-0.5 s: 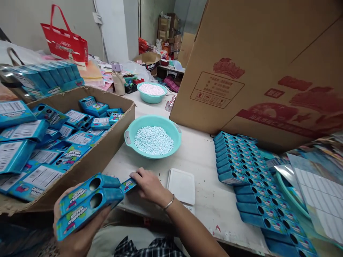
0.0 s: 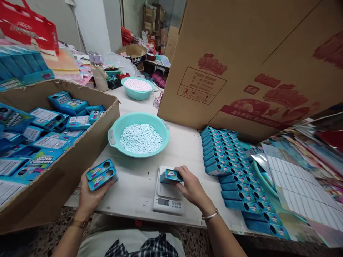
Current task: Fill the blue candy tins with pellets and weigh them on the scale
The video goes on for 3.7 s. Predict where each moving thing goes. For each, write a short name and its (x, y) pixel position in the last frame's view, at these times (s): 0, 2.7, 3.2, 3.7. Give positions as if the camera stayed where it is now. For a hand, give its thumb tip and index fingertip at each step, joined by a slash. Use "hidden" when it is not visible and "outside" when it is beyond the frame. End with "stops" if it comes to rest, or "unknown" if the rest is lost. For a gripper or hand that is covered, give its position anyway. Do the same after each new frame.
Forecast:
blue candy tin: (170, 176) (223, 184) (227, 177) (229, 179)
right hand: (176, 182)/(173, 171) (217, 182)/(221, 175) (218, 174)/(218, 173) (214, 181)/(213, 179)

